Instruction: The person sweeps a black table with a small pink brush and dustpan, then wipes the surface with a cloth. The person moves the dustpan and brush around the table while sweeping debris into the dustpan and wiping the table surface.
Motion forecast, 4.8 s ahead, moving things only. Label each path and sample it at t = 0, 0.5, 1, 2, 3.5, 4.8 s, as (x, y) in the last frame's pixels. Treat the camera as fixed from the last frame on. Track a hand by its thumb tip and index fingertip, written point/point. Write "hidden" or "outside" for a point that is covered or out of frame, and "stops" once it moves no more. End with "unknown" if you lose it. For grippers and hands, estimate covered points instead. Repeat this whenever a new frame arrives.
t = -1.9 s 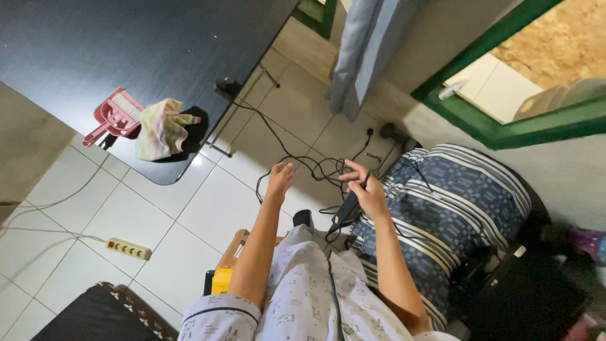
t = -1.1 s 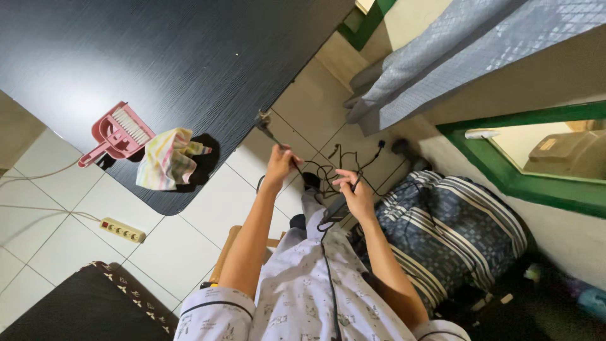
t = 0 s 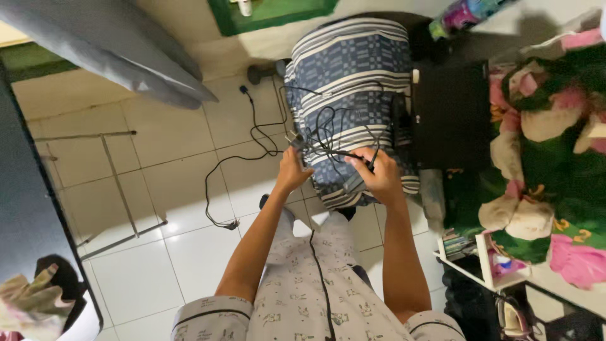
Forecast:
black cable with power brick: (336, 154) (396, 153) (402, 142) (383, 157) stops
long black power cord: (241, 157) (241, 157) (241, 157) (241, 157) (241, 157) (257, 153)
left hand: (312, 170)/(296, 147) (379, 169)/(373, 160) (391, 129)/(389, 122) (376, 160)/(359, 137) (253, 172)/(232, 167) (267, 148)/(243, 135)
right hand: (353, 159)/(351, 154) (449, 140)/(444, 139) (457, 120)/(450, 119) (413, 130)/(432, 118) (258, 166)/(255, 167) (271, 148)/(270, 143)

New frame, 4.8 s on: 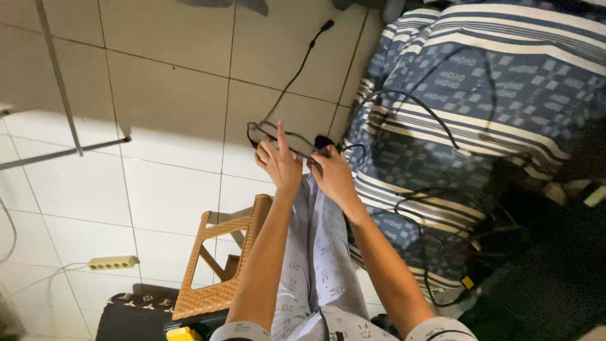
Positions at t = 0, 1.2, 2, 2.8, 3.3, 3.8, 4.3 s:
long black power cord: (284, 140) (545, 290) (479, 253) (422, 201) (412, 199) (412, 199) hidden
left hand: (303, 153)/(278, 122) outside (564, 325)/(563, 322) (461, 263)/(453, 240) (439, 283)/(432, 262) (388, 307)/(379, 279) outside/(122, 321)
right hand: (311, 167)/(312, 157) outside outside (492, 294)/(523, 273) outside outside/(568, 337) outside

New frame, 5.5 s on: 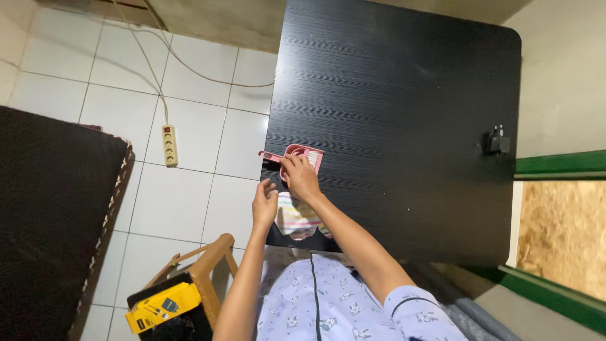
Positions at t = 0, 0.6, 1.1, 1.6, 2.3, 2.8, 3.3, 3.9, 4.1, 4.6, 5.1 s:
pink hand brush: (301, 161) (315, 140) (440, 193) (480, 206) (463, 197) (466, 218) (511, 249) (515, 238) (455, 218) (516, 200) (552, 183)
left hand: (275, 192)/(269, 181) (286, 174)/(282, 161) (337, 180)/(327, 159) (400, 211)/(392, 192) (395, 216)/(384, 198) (396, 224)/(384, 205) (383, 229)/(373, 209) (367, 226)/(359, 206) (365, 225)/(359, 204) (380, 211)/(372, 193) (476, 178)/(467, 164)
right hand: (285, 172)/(282, 159) (304, 156)/(310, 141) (434, 194)/(433, 191) (444, 210)/(443, 203) (433, 201)/(431, 199) (433, 223)/(436, 210) (480, 245)/(484, 243) (491, 230)/(492, 228) (424, 217)/(425, 215) (481, 197)/(485, 193) (524, 185)/(520, 181)

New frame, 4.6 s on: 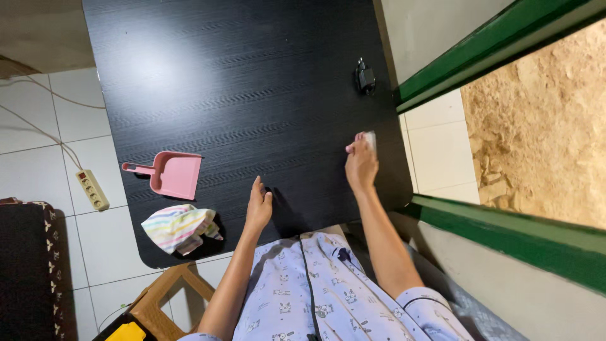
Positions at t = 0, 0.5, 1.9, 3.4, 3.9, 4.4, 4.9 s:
pink hand brush: (363, 142) (388, 122) (233, 264) outside outside (190, 268) (325, 165)
small black plug charger: (365, 78) (365, 78) (239, 290) outside hidden hidden hidden
left hand: (269, 194)/(257, 177) (347, 127)/(336, 114) (252, 283)/(243, 290) outside outside (163, 314)/(138, 306) (221, 234)/(191, 209)
right hand: (354, 145)/(357, 139) (395, 116)/(390, 114) (228, 259)/(221, 259) outside outside (192, 265)/(193, 256) (324, 168)/(327, 152)

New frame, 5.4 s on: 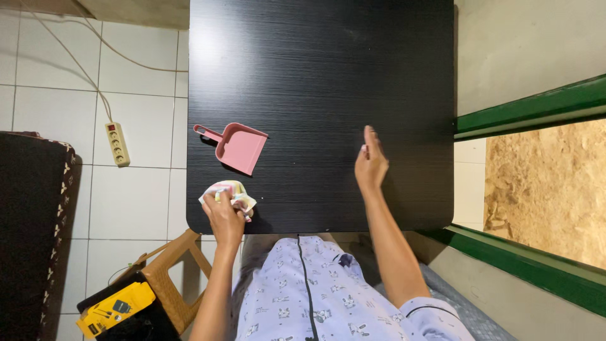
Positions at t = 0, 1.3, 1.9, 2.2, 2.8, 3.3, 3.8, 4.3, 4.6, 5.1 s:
pink hand brush: (365, 146) (351, 224) (347, 198) (285, 170) (304, 167) (283, 181) (279, 191) (427, 173) (374, 152) (429, 141)
pastel striped cloth: (229, 197) (232, 193) (222, 191) (221, 191) (225, 193) (226, 191) (236, 189) (268, 175) (308, 168) (322, 173)
left hand: (236, 210)/(230, 195) (224, 200)/(222, 188) (208, 200)/(209, 187) (208, 201)/(206, 188) (209, 203)/(209, 190) (211, 200)/(211, 187) (225, 197)/(224, 185) (266, 181)/(263, 168) (312, 170)/(311, 156) (332, 174)/(328, 163)
right hand: (366, 146)/(368, 128) (344, 227)/(355, 212) (336, 193)/(349, 179) (285, 180)/(292, 161) (305, 176)/(311, 157) (284, 191)/(289, 172) (274, 197)/(281, 176) (418, 177)/(430, 163) (362, 159)/(372, 140) (418, 147)/(434, 126)

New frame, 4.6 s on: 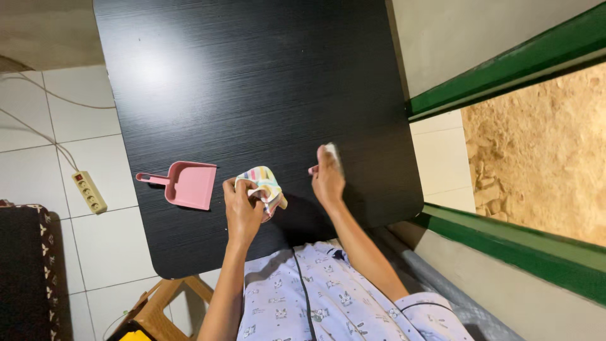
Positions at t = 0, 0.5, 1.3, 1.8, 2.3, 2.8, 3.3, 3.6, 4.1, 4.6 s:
pink hand brush: (327, 158) (381, 133) (305, 198) (321, 216) (331, 203) (251, 171) (237, 191) (212, 205) (204, 225) (218, 208)
pink dustpan: (189, 184) (189, 184) (189, 184) (189, 184) (189, 184) (189, 184) (188, 183) (157, 206) (159, 217) (145, 218)
pastel striped cloth: (262, 190) (278, 192) (263, 213) (237, 237) (283, 212) (314, 207) stops
left hand: (258, 198)/(252, 185) (281, 196)/(274, 186) (262, 225)/(256, 215) (230, 255)/(223, 246) (272, 230)/(268, 217) (191, 223)/(176, 216) (176, 191)/(172, 187) (147, 209)/(145, 207) (152, 231)/(155, 223) (138, 232)/(142, 224)
right hand: (318, 168)/(321, 146) (372, 141)/(382, 118) (298, 217)/(298, 193) (314, 224)/(319, 205) (331, 210)/(333, 190) (256, 181)/(248, 160) (237, 199)/(238, 182) (209, 217)/(208, 197) (200, 233)/(203, 212) (210, 220)/(216, 196)

